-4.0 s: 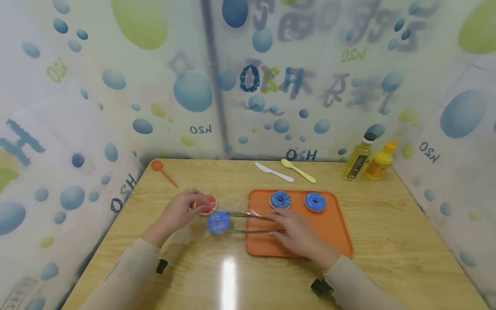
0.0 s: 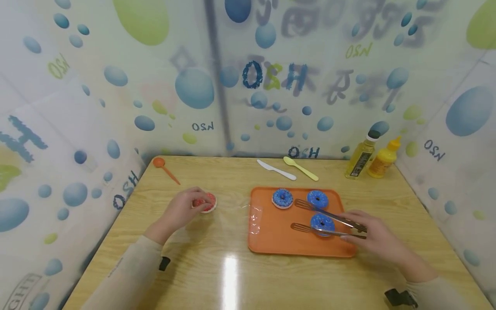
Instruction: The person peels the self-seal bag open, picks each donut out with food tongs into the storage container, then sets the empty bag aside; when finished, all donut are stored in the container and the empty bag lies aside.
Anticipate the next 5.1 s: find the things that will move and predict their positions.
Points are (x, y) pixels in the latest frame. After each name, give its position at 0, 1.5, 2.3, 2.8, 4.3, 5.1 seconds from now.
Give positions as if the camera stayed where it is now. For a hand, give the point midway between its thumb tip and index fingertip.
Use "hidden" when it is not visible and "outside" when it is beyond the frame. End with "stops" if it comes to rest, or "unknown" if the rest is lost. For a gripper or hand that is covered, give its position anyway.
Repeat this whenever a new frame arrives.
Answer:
metal food tongs: (329, 223) (254, 215) (237, 212) (233, 210) (279, 221) (308, 228)
red sprinkled donut: (206, 202) (206, 202) (206, 202) (206, 202) (239, 211) (268, 218)
clear self-seal plastic bag: (216, 220) (217, 221) (213, 220) (211, 221) (207, 220) (202, 223)
left hand: (206, 205) (208, 204) (209, 204) (208, 206) (202, 209) (196, 210)
right hand: (334, 227) (256, 219) (241, 214) (240, 215) (281, 225) (314, 235)

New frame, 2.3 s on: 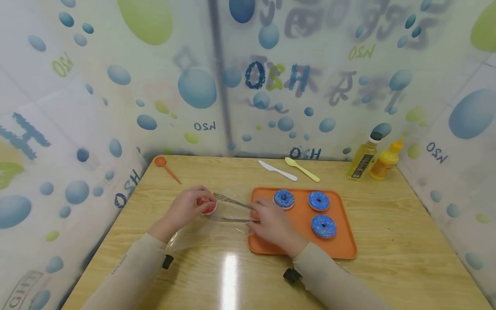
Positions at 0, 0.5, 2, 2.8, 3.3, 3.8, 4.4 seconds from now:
metal food tongs: (238, 212) (235, 210) (280, 221) (309, 229) (321, 236) (324, 237) (352, 217)
red sprinkled donut: (207, 205) (207, 205) (241, 211) (269, 219) (280, 227) stops
clear self-seal plastic bag: (214, 220) (212, 221) (208, 220) (204, 223) (201, 224) stops
left hand: (211, 204) (209, 205) (203, 208) (197, 210) (193, 211) (192, 214) (191, 218)
right hand: (242, 214) (241, 215) (282, 226) (315, 236) (327, 241) (330, 242) (353, 225)

